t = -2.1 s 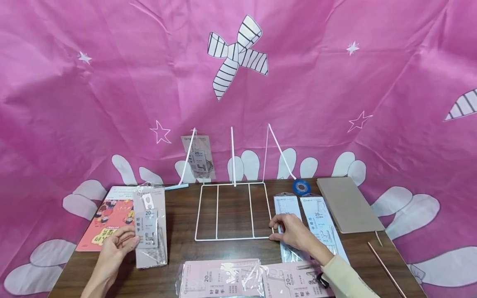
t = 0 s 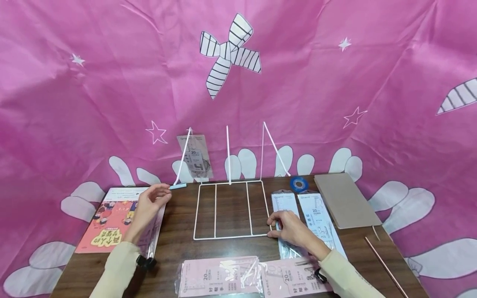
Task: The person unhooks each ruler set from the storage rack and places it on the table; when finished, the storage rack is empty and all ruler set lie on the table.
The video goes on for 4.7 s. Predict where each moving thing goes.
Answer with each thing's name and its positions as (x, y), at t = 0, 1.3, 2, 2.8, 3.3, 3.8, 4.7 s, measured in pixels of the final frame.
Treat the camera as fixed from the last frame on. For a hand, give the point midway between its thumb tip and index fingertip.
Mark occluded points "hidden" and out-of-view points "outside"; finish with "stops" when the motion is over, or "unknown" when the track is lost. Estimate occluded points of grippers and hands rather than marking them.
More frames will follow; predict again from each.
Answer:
pink packaged ruler set: (195, 156) (196, 163) (191, 187) (185, 209) (183, 214) (174, 218) (175, 223)
left hand: (172, 193) (192, 170) (186, 195) (179, 218) (176, 225) (168, 229) (167, 224)

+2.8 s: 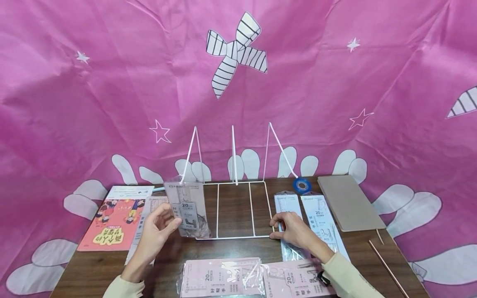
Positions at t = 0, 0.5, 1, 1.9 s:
pink packaged ruler set: (188, 209) (186, 214) (177, 218) (177, 222)
left hand: (182, 218) (179, 225) (171, 229) (170, 224)

